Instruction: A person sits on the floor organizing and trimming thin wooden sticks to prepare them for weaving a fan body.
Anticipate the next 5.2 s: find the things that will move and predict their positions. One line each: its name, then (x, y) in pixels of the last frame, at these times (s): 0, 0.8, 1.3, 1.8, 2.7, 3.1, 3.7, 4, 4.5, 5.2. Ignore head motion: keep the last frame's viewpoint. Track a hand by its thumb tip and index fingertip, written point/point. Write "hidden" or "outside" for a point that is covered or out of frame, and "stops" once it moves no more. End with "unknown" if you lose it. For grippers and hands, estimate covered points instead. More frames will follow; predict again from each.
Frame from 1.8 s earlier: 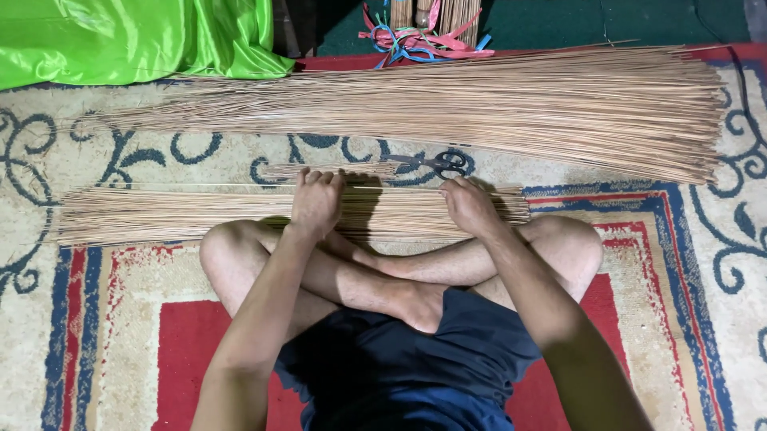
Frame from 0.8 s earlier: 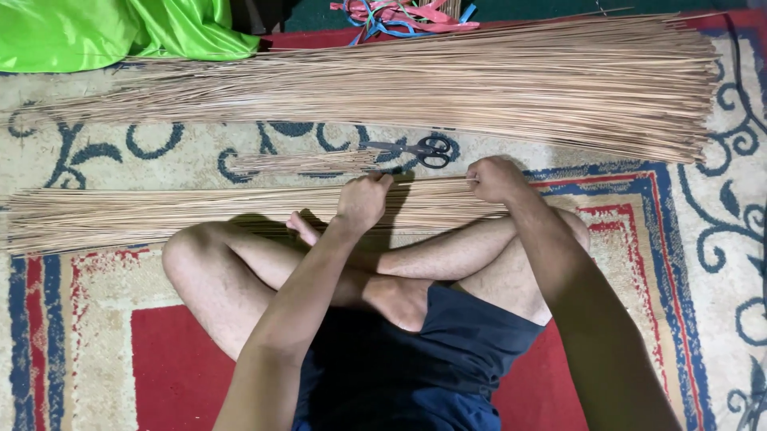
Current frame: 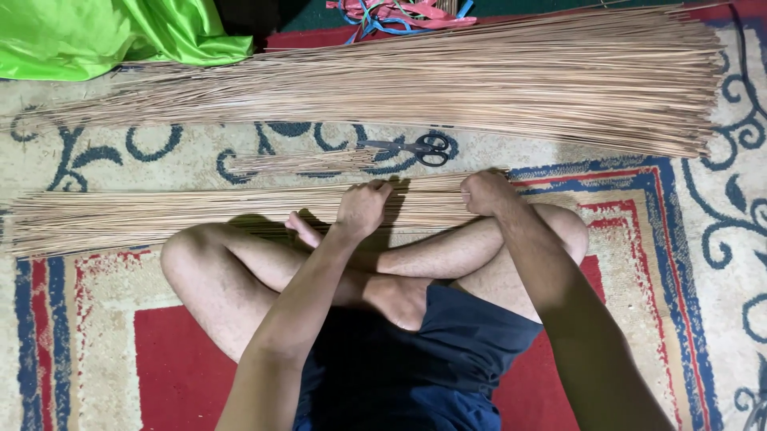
thin wooden stick: (342, 186) (327, 177) (315, 174) (322, 178) (323, 182) (326, 185) (330, 176) (371, 177) (395, 177) (441, 182)
left hand: (378, 201)/(386, 193) (368, 181)/(370, 185) (351, 170)/(353, 174) (361, 176)/(364, 181) (368, 181)/(367, 186) (369, 184)/(370, 188) (353, 191)/(362, 186) (341, 190)/(348, 186) (342, 189)/(348, 183) (337, 196)/(344, 191)
right hand: (471, 204)/(467, 204) (479, 184)/(475, 170) (485, 154)/(489, 141) (478, 158)/(489, 146) (482, 160)/(493, 150) (480, 158)/(500, 140) (433, 189)/(429, 189) (447, 183)/(445, 181) (433, 184)/(428, 183) (442, 189)/(441, 189)

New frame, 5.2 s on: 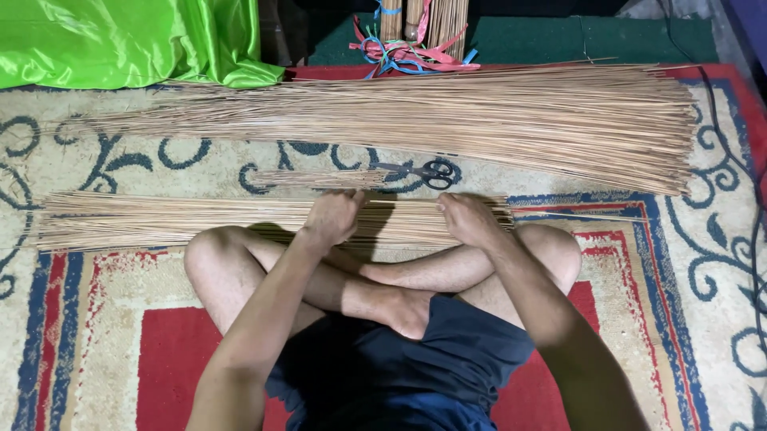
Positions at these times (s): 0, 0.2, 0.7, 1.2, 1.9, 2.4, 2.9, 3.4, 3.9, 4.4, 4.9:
black-handled scissors: (421, 171) (421, 171) (421, 171) (421, 171) (421, 171) (421, 171) (421, 171) (417, 178) (413, 166) (358, 161) (358, 157)
thin wooden stick: (443, 202) (461, 203) (500, 212) (498, 220) (482, 219) (486, 219) (486, 219) (482, 231) (466, 232) (444, 227) (437, 226)
left hand: (349, 209)/(355, 206) (347, 213)/(354, 208) (351, 212)/(358, 210) (369, 214)/(374, 213) (342, 192)/(338, 177) (329, 190)/(335, 180) (299, 184)/(299, 171) (308, 190)/(309, 182) (318, 190)/(311, 185) (325, 192)/(317, 188) (329, 193)/(322, 189)
right hand: (444, 210)/(442, 210) (446, 213)/(444, 211) (439, 212)/(432, 210) (397, 217)/(393, 221) (384, 201)/(383, 207) (383, 209)/(381, 208) (381, 206)/(377, 205) (439, 187)/(442, 178) (431, 185)/(435, 176) (367, 174)/(382, 165) (364, 166)/(385, 156)

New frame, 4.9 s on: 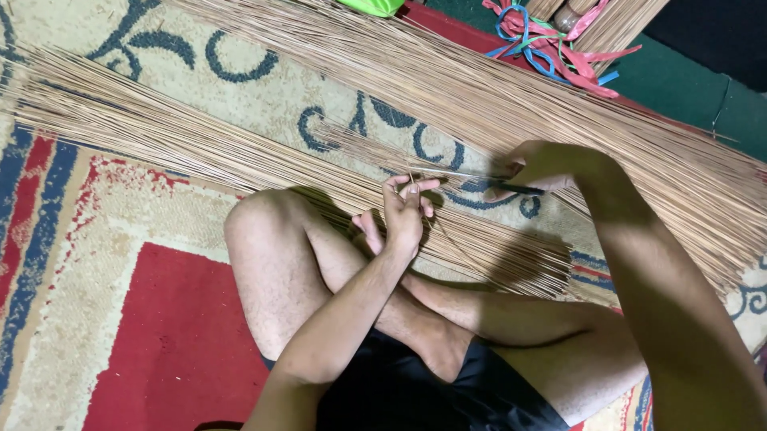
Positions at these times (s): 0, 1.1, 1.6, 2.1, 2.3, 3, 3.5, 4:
black-handled scissors: (485, 181) (461, 181) (461, 180) (452, 183) (448, 184) (498, 178) stops
thin wooden stick: (527, 293) (531, 297) (530, 298) (524, 292) (522, 294) (522, 295) (563, 297) (590, 309)
left hand: (411, 186)/(404, 177) (421, 193)/(422, 182) (422, 194)/(422, 183) (412, 198)/(411, 189) (410, 199)/(410, 189) (411, 194)/(411, 187) (394, 179)/(395, 175) (388, 155)/(337, 142)
right hand: (491, 200)/(513, 192) (480, 204)/(498, 196) (478, 201)/(497, 194) (463, 211)/(491, 198) (455, 205)/(477, 191) (509, 195)/(516, 194) (476, 237)/(468, 237) (501, 253)/(492, 253)

